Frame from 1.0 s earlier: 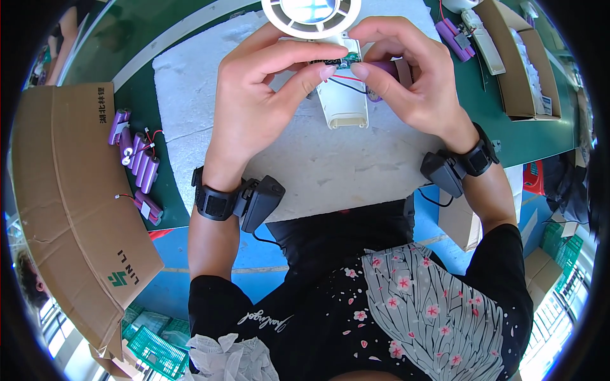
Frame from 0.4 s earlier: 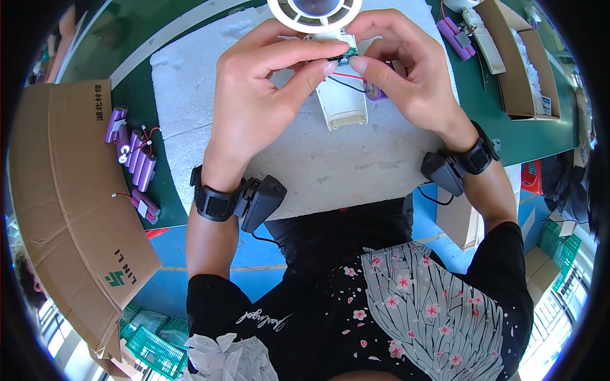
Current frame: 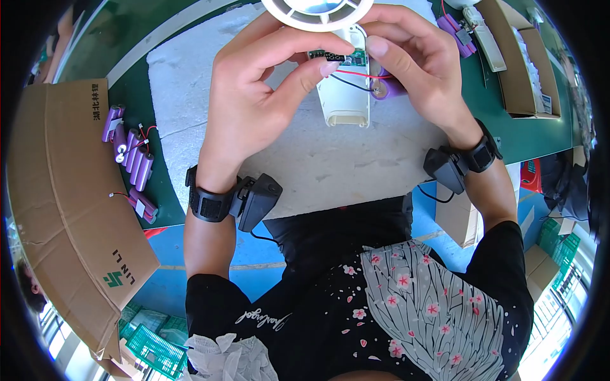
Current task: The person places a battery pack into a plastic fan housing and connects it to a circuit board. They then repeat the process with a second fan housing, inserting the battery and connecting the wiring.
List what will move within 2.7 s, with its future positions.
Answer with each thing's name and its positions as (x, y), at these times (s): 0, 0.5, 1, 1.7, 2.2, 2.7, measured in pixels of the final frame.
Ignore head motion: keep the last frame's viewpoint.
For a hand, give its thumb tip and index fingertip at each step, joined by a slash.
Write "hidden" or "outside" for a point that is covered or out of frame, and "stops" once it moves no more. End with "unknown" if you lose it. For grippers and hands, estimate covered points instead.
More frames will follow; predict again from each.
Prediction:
left hand: (319, 68)/(329, 42) (320, 69)/(337, 49) (324, 67)/(341, 49) (325, 66)/(341, 48) stops
right hand: (373, 51)/(356, 16) (367, 56)/(344, 17) (383, 73)/(377, 36) (374, 57)/(356, 25) (369, 61)/(350, 26) (381, 69)/(362, 36)

